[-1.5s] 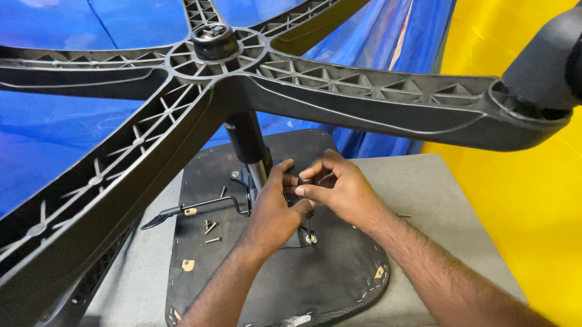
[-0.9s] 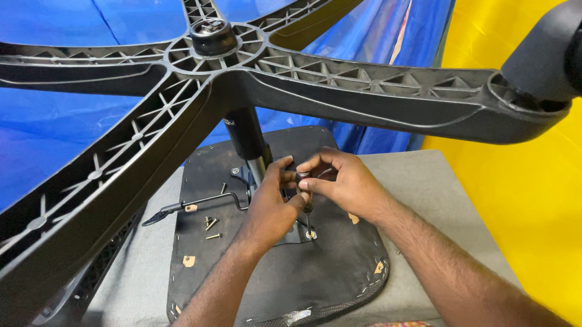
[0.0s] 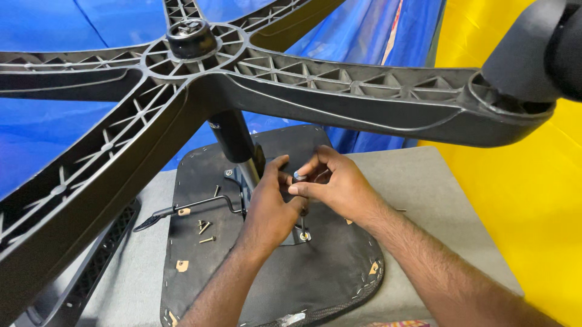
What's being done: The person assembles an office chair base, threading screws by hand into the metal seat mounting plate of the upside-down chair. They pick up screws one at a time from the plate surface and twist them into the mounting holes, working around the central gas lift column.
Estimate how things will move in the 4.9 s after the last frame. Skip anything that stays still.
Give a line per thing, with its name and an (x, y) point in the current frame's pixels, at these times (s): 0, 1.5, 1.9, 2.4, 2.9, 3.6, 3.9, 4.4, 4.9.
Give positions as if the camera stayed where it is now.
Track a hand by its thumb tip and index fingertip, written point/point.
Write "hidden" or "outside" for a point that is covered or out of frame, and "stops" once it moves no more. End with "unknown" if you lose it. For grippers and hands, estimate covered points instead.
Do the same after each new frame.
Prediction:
right hand: (293, 190)/(305, 176) (303, 182)/(304, 174) (299, 185)/(304, 173) (302, 184)/(299, 177) (299, 186)/(311, 172) (298, 191)/(306, 180) (307, 187)/(302, 176) stops

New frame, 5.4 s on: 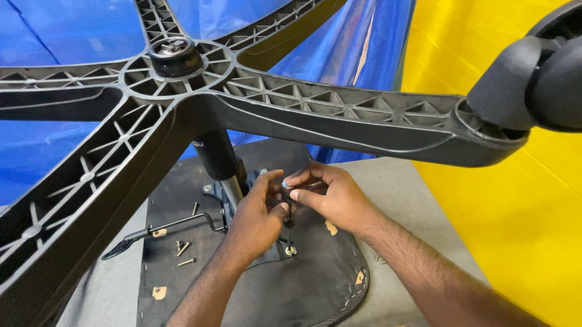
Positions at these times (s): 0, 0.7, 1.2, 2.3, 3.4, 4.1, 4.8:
left hand: (288, 203)/(282, 169) (293, 209)/(280, 175) (290, 207)/(279, 172) (295, 212)/(280, 169) (286, 210)/(281, 176) (291, 209)/(283, 178) (297, 212)/(282, 174)

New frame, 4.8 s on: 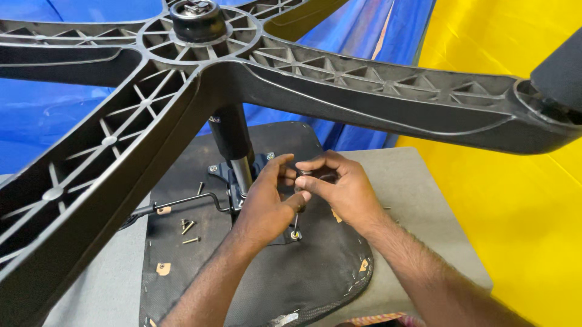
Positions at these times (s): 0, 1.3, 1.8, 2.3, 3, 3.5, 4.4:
right hand: (300, 181)/(301, 168) (301, 186)/(291, 174) (298, 186)/(299, 171) (294, 186)/(295, 176) (292, 188)/(301, 171) (301, 181)/(290, 167) (302, 181)/(308, 168)

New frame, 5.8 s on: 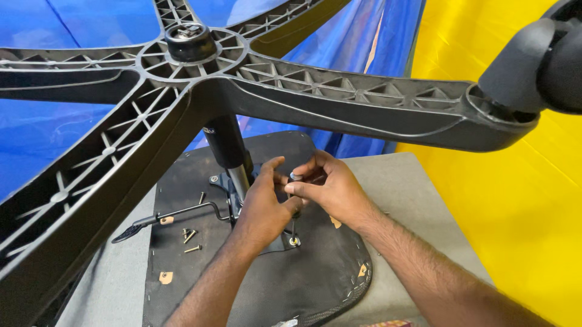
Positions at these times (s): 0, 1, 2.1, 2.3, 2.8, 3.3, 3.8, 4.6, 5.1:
left hand: (302, 201)/(280, 159) (297, 195)/(283, 158) (295, 197)/(283, 160) (310, 204)/(287, 161) (294, 195)/(288, 163) (300, 196)/(283, 163) (306, 202)/(288, 160) (302, 202)/(290, 167) (293, 196)/(290, 170)
right hand: (292, 189)/(299, 174) (297, 183)/(290, 175) (294, 191)/(292, 180) (292, 194)/(303, 178) (304, 184)/(296, 173) (297, 183)/(299, 173) (292, 191)/(300, 176) (296, 185)/(303, 171) (298, 187)/(292, 177)

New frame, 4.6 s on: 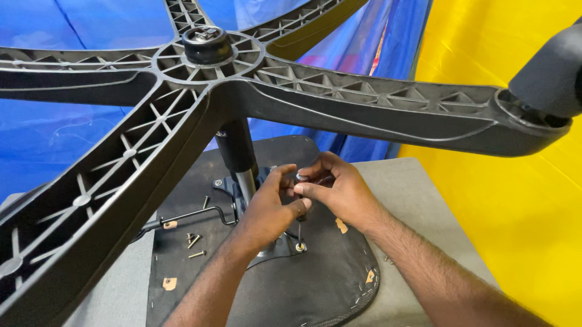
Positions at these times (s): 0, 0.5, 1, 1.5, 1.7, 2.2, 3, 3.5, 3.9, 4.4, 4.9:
right hand: (300, 186)/(307, 173) (302, 189)/(295, 178) (301, 187)/(304, 174) (307, 191)/(300, 178) (299, 195)/(307, 180) (310, 188)/(301, 178) (310, 194)/(308, 183) (302, 190)/(306, 179) (304, 188)/(302, 178) (309, 188)/(305, 179) (302, 194)/(313, 180)

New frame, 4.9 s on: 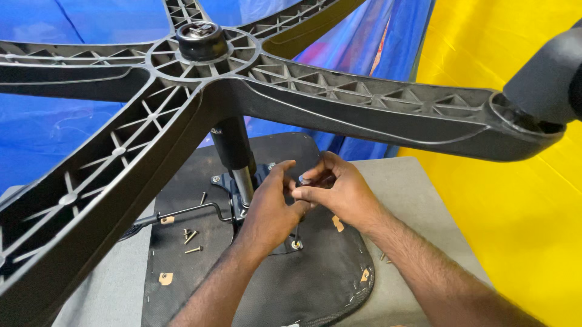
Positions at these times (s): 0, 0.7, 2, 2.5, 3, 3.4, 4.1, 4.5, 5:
left hand: (310, 205)/(290, 164) (312, 207)/(289, 162) (295, 199)/(287, 167) (299, 204)/(276, 159) (298, 203)/(283, 164) (303, 205)/(282, 164) (306, 205)/(285, 165) (296, 200)/(284, 162) (301, 202)/(282, 165)
right hand: (300, 194)/(311, 180) (296, 194)/(306, 184) (305, 191)/(298, 180) (294, 196)/(299, 183) (297, 195)/(298, 179) stops

